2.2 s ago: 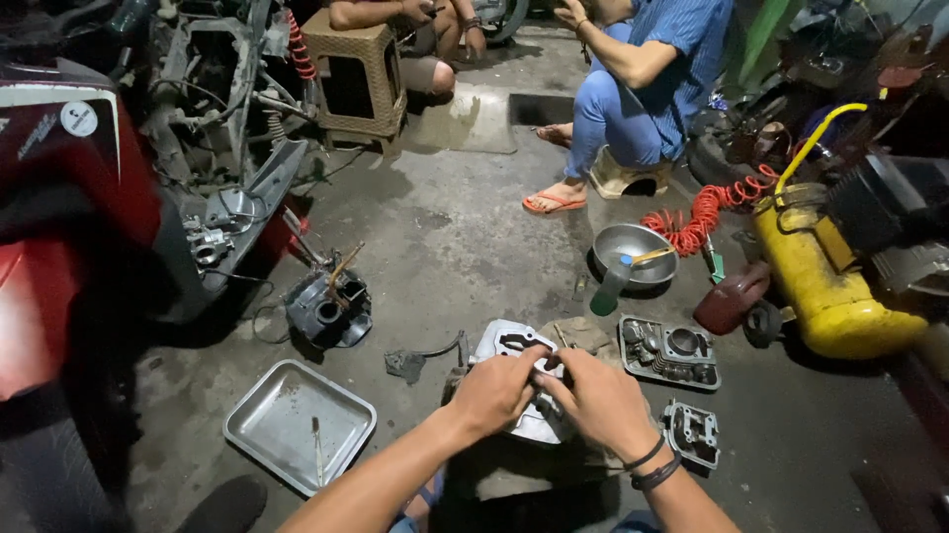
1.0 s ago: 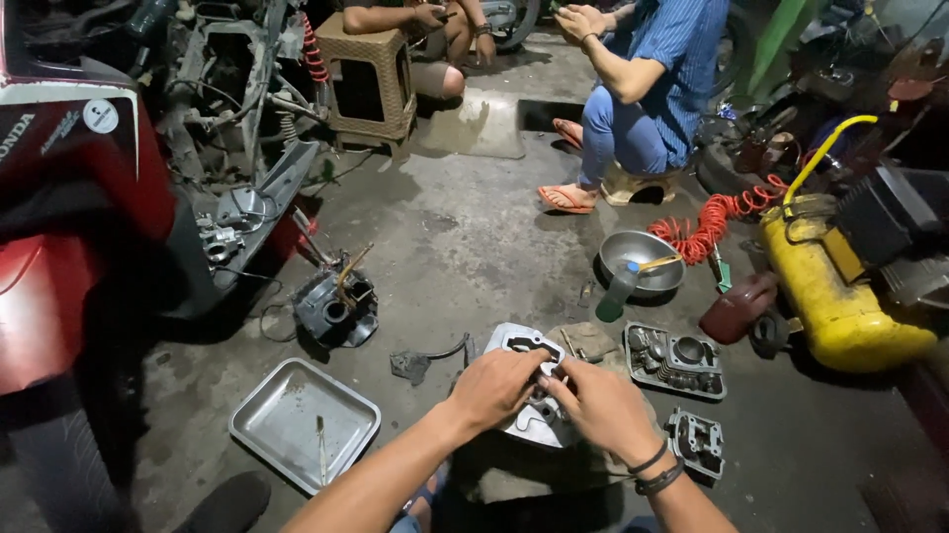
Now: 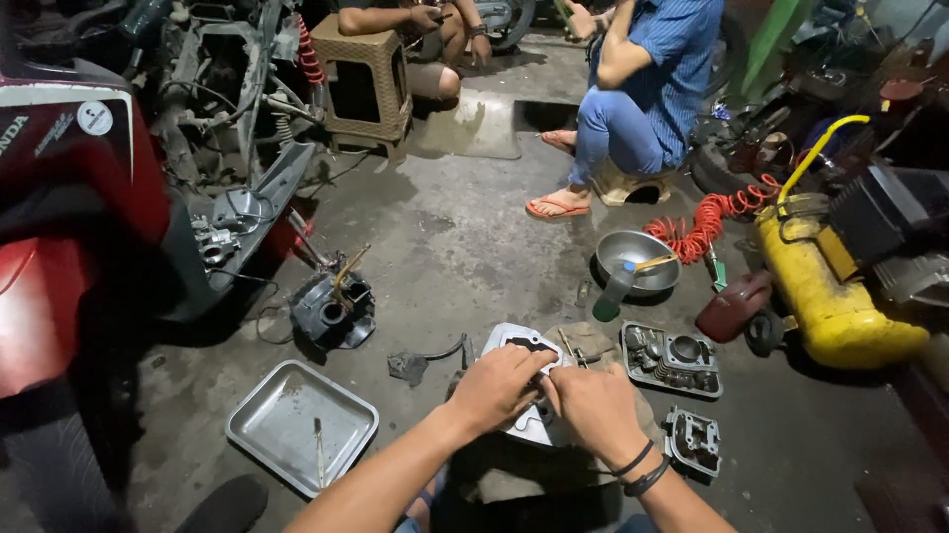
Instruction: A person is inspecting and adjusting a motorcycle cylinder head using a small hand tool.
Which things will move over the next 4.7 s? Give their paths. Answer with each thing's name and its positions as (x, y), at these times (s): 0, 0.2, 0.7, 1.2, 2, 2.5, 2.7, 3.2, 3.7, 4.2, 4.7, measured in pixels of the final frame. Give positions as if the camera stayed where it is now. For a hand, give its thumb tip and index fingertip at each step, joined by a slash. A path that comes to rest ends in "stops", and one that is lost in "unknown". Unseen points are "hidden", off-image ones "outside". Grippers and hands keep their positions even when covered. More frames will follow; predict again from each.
left hand: (536, 392)/(552, 356) (535, 400)/(553, 358) (533, 380)/(543, 337) (530, 383)/(542, 346) (535, 401)/(551, 355) (520, 390)/(538, 339) (525, 385)/(539, 329) (536, 396)/(547, 335) (544, 386)/(553, 339) (522, 404)/(539, 343) (515, 386)/(533, 347)
right hand: (549, 380)/(564, 393) (549, 384)/(565, 400) (554, 386)/(557, 375) (544, 378)/(568, 394) (547, 383)/(565, 393) (537, 388)/(554, 377) (543, 388)/(541, 365) (556, 380)/(560, 373) (556, 377)/(573, 389) (545, 391)/(548, 380) (534, 393)/(543, 394)

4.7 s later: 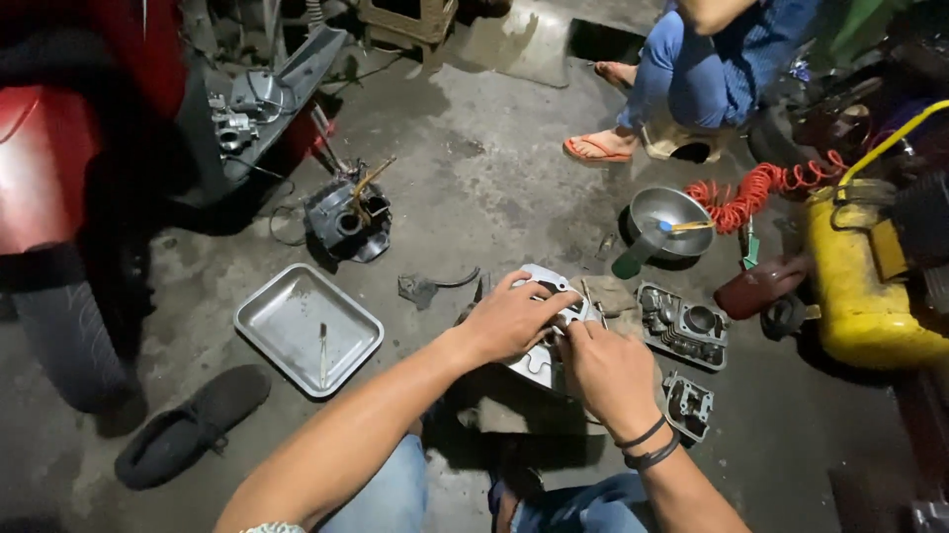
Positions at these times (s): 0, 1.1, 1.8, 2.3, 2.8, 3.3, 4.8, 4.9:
small dark hand tool: hidden (554, 329) (556, 330) (581, 319) (566, 328) (552, 326) stops
left hand: (545, 327)/(573, 292) (496, 278)/(501, 244) (498, 281)/(499, 249) (502, 293)/(501, 263) (508, 319)/(502, 282) stops
right hand: (566, 339)/(575, 341) (567, 337)/(576, 337) (569, 327)/(583, 339) (585, 330)/(587, 313) (580, 339)/(576, 327) (570, 326)/(566, 335) (565, 330)/(572, 327) (563, 322)/(573, 328)

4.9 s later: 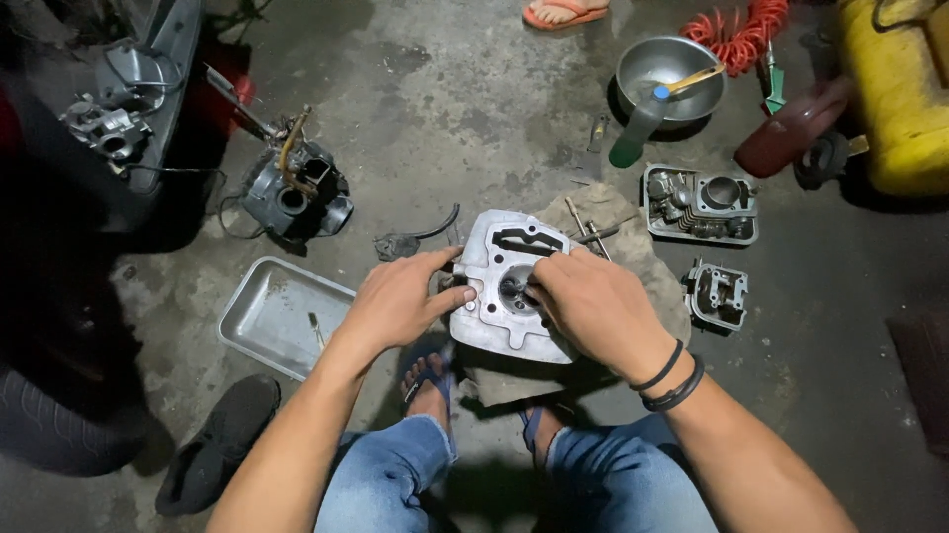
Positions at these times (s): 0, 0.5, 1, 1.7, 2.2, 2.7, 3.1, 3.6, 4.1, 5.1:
right hand: (536, 284)/(549, 287) (534, 288)/(553, 302) (546, 287)/(548, 262) (538, 282)/(561, 299) (549, 280)/(552, 284) (518, 290)/(547, 290) (537, 284)/(543, 276) (525, 297)/(537, 282) (546, 295)/(550, 276) (538, 281)/(553, 280)

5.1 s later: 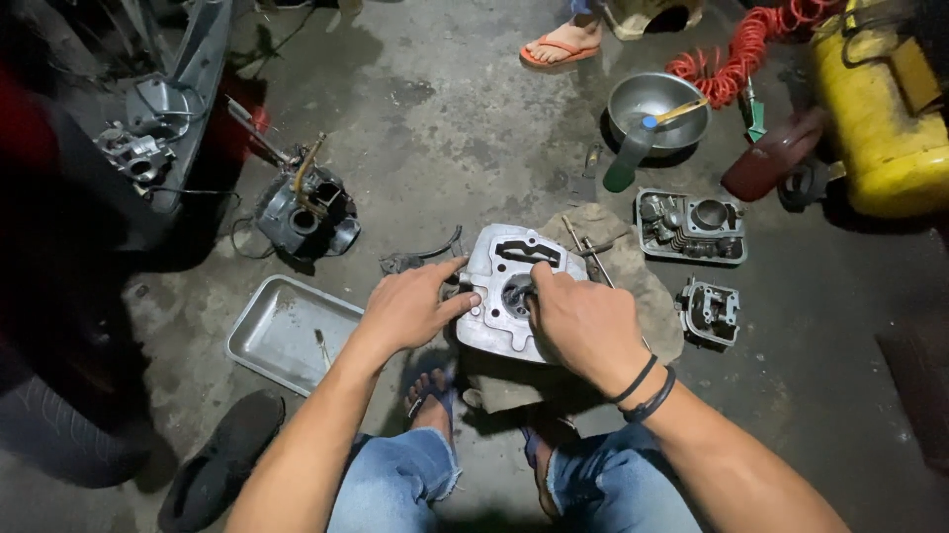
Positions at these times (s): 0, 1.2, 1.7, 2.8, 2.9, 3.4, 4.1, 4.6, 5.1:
right hand: (538, 291)/(552, 291) (535, 283)/(551, 294) (550, 291)/(552, 299) (538, 317)/(551, 308) (536, 309)/(544, 297) (524, 283)/(540, 292) (549, 281)/(564, 277) (554, 299)/(558, 296) (538, 307)/(549, 306)

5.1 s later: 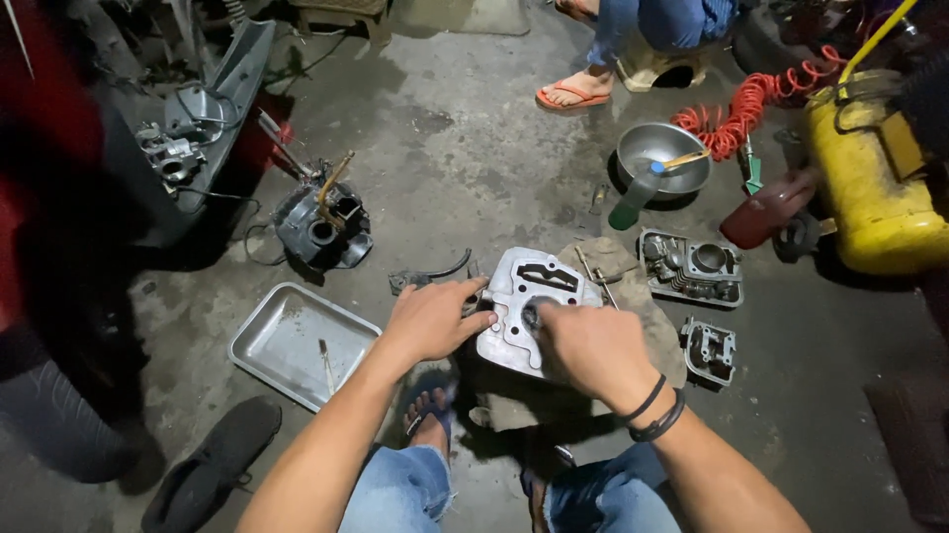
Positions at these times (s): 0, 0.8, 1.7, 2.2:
small dark hand tool: (534, 314) (550, 304) (541, 298) (544, 294)
right hand: (547, 329)/(557, 329) (563, 303)/(579, 293) (548, 298)/(562, 292) (553, 280)/(560, 280)

